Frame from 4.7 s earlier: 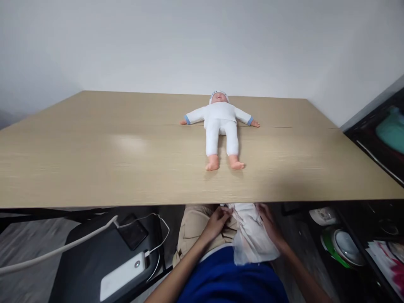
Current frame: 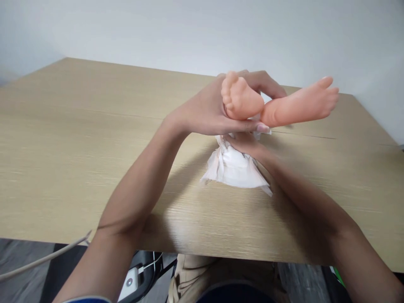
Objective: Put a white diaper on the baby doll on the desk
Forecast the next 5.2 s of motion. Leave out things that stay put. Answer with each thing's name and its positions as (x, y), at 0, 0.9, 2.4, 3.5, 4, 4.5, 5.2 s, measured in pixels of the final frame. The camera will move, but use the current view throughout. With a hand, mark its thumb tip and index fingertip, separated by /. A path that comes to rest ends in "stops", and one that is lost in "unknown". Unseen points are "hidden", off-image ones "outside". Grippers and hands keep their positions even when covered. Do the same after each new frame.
baby doll in white outfit: (263, 105) (245, 122) (241, 123) (241, 131) stops
white disposable diaper: (235, 164) (239, 168) (239, 168) (241, 122) (238, 130) (237, 138) (239, 140)
left hand: (272, 134)/(283, 110) (244, 167)/(249, 148) (203, 174)/(222, 172) (223, 104)/(217, 115) (230, 103)/(219, 117) (230, 111)/(216, 127) (240, 110)/(238, 110)
right hand: (221, 133)/(223, 126) (257, 161)/(253, 137) (273, 173)/(257, 174) (260, 121)/(258, 121) unknown

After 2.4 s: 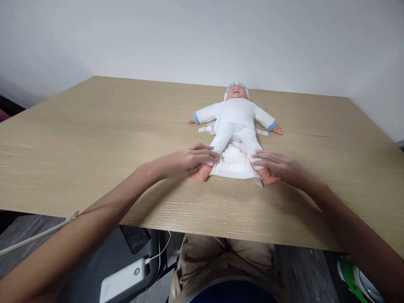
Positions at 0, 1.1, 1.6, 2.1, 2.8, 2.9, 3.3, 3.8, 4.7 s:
baby doll in white outfit: (235, 121) (234, 129) stops
white disposable diaper: (234, 158) (236, 121) (235, 129) (233, 135) (236, 138) (236, 142) (234, 146) (233, 145) (238, 138)
left hand: (204, 166)/(220, 164) (221, 107)/(216, 116) (227, 107)/(219, 119) (227, 113)/(216, 127) (235, 111)/(234, 112) (251, 120)/(247, 120) (254, 138)/(251, 128) (252, 139)/(255, 118) (240, 126)/(242, 118)
right hand: (266, 167)/(252, 167) (253, 120)/(252, 121) unknown

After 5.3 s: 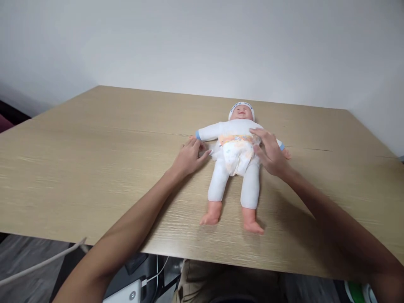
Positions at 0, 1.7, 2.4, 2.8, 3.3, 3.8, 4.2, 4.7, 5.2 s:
left hand: (209, 151)/(204, 151) (219, 132)/(215, 129) (227, 125)/(228, 128) (224, 139)/(221, 140) (223, 151)/(224, 150) (235, 173)/(222, 172) (233, 174)/(225, 176) (232, 173)/(227, 176) unknown
right hand: (253, 146)/(245, 133) (222, 131)/(221, 138) (226, 137)/(234, 143) (232, 139)/(238, 141) (251, 140)/(241, 129) (250, 180)/(247, 175) (247, 180)/(241, 175) (242, 181)/(244, 174) (248, 173)/(258, 169)

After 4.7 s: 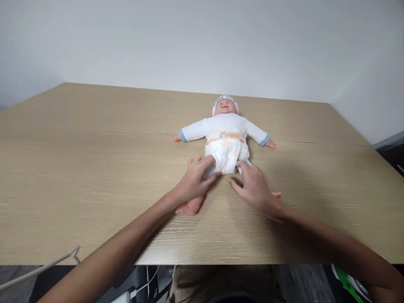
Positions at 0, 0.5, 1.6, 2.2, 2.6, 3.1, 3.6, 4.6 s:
baby doll in white outfit: (226, 141) (226, 141) (226, 141) (226, 141) (226, 141) (226, 141) (226, 141) (240, 153)
white disposable diaper: (227, 152) (226, 155) (225, 156) (225, 156) (225, 156) (225, 155) (225, 156) (245, 166)
right hand: (231, 179)/(233, 172) (236, 170)/(246, 165) (231, 168)/(232, 169) (238, 169)/(241, 169) (253, 149)/(250, 143) (235, 135)/(240, 138) (251, 132)/(256, 127) (260, 130)/(256, 143)

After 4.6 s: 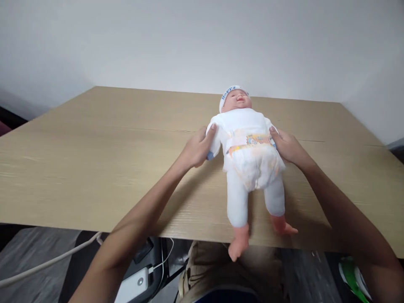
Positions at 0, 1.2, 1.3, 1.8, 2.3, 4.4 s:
baby doll in white outfit: (249, 147) outside outside outside outside outside
white disposable diaper: (254, 160) outside outside outside outside (262, 233)
left hand: (218, 124)/(215, 141) outside outside outside outside outside
right hand: (268, 127)/(264, 139) (269, 291)/(263, 283) (270, 288)/(266, 284) (273, 281)/(274, 282) (265, 287)/(255, 272) (263, 243)/(266, 235)

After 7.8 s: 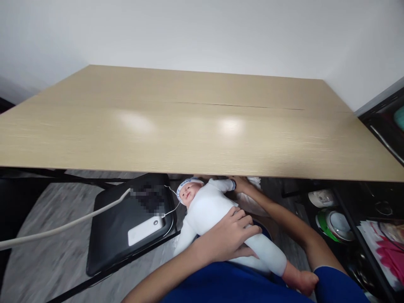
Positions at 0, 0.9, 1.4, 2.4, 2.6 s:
baby doll in white outfit: (224, 226) (219, 225) (228, 220) (225, 142) (226, 129)
left hand: (263, 261)/(259, 233) (194, 233)/(189, 225) (197, 223)/(190, 198) (201, 126)/(193, 123) (204, 117)/(198, 115)

